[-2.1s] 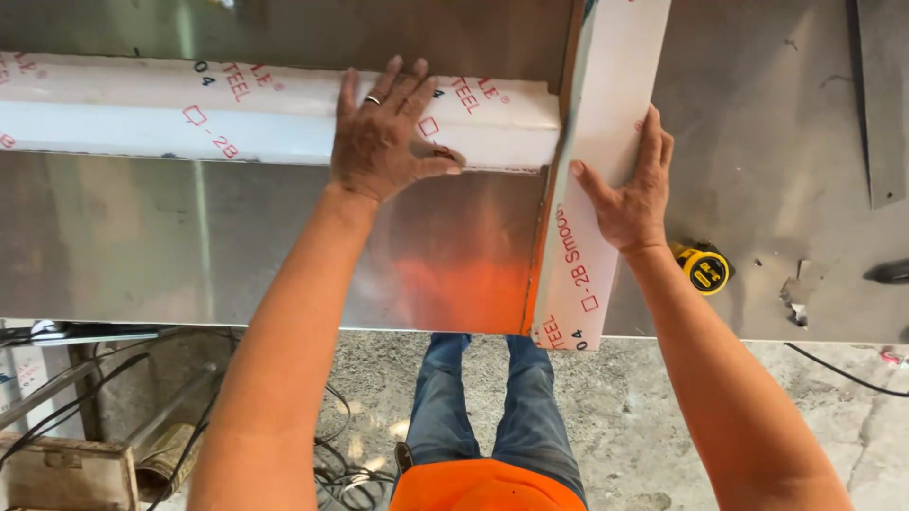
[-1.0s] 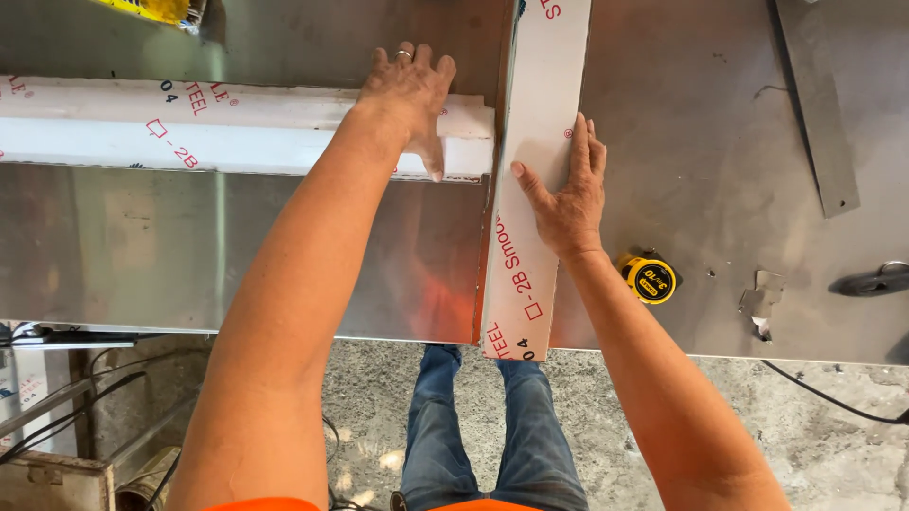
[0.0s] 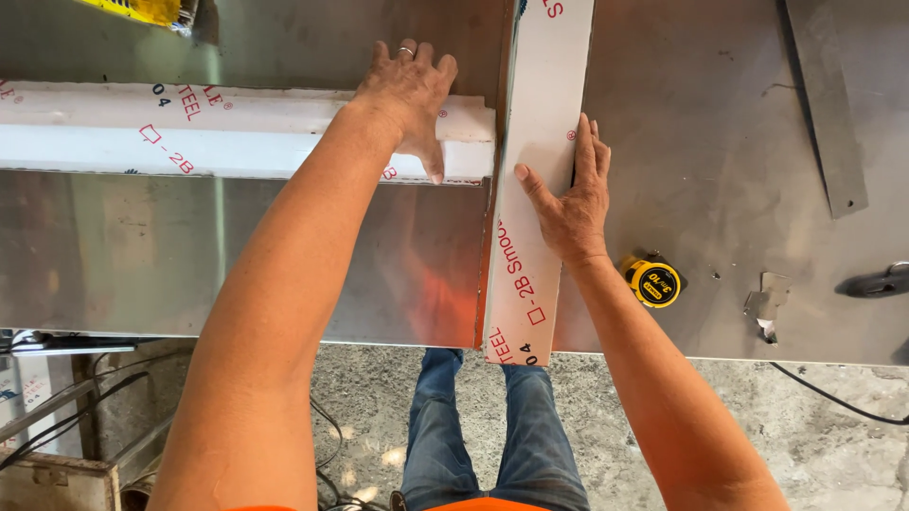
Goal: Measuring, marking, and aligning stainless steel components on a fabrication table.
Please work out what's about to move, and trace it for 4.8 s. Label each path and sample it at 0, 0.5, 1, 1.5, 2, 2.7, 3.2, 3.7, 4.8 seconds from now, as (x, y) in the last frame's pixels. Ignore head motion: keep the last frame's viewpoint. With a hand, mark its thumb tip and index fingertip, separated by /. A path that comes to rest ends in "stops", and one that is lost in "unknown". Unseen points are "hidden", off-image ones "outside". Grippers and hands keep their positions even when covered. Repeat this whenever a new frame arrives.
short steel channel with white printed film: (540, 159) (535, 159) (538, 157) (536, 157) (536, 157) (536, 156) (534, 157) (532, 154) (534, 132)
left hand: (427, 185)/(442, 77) (430, 183)/(443, 80) (432, 182)/(443, 89) (432, 179)/(443, 75) (430, 183)/(433, 94) (439, 191)/(424, 98) (437, 191)/(424, 99) (464, 209)/(426, 137) (523, 274)/(482, 217)
right hand: (517, 170)/(585, 114) (515, 173)/(578, 118) (517, 171)/(581, 114) (493, 195)/(584, 108) (492, 195)/(581, 107) (495, 195)/(580, 106) (493, 209)/(583, 110) (501, 197)/(579, 106) outside

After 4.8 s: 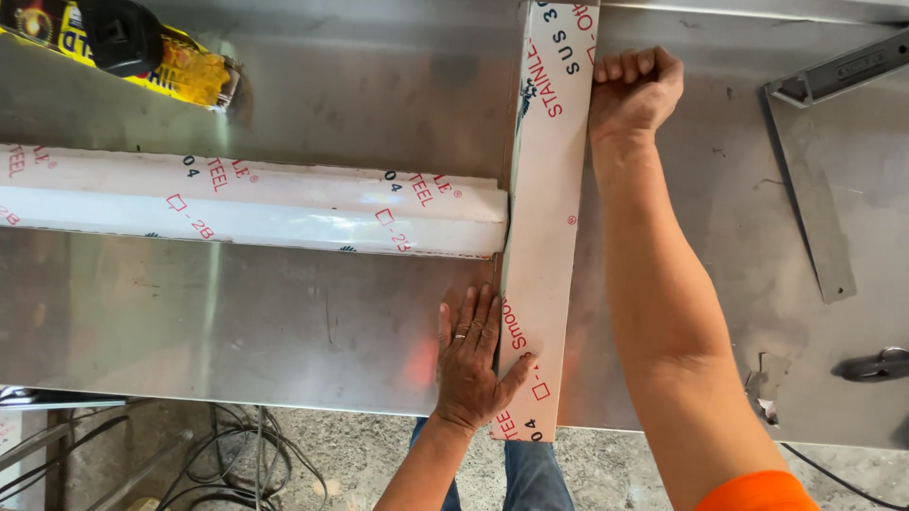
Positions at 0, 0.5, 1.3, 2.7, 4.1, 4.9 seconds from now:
metal try square: (804, 163) (804, 163) (804, 163) (612, 110) stops
left hand: (533, 354)/(494, 297) (536, 353)/(496, 295) (536, 352)/(497, 294) (582, 305)/(566, 256) (578, 446)/(500, 393) (563, 427)/(498, 394)
right hand: (666, 52)/(652, 72) (661, 49)/(644, 72) (661, 49)/(644, 74) (610, 113)/(606, 120) (614, 95)/(605, 103) (615, 96)/(608, 102)

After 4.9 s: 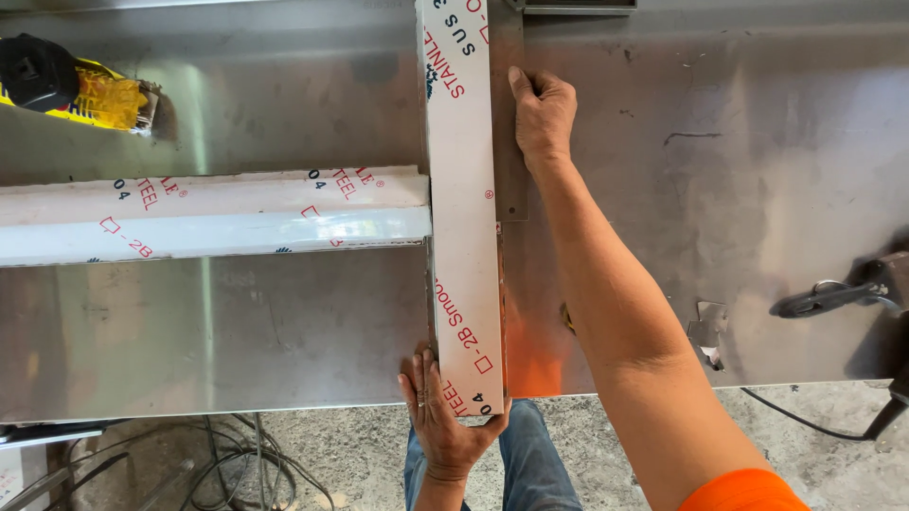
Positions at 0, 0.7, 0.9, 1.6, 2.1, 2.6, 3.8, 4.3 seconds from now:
metal try square: (508, 82) (509, 81) (508, 82) (509, 83) (509, 82) (617, 116) (610, 120) (610, 120)
left hand: (505, 393)/(432, 365) (507, 391)/(432, 362) (506, 389)/(431, 362) (506, 392)/(433, 364) (508, 390)/(432, 362) (516, 413)/(425, 362) (506, 402)/(425, 356) (495, 443)/(409, 401)
right hand: (514, 68)/(512, 75) (513, 69)/(512, 73) (513, 69)/(513, 73) (514, 66)/(512, 75) (514, 64)/(512, 75) (621, 106)/(634, 105) (480, 173)/(501, 127) (521, 151)/(527, 130)

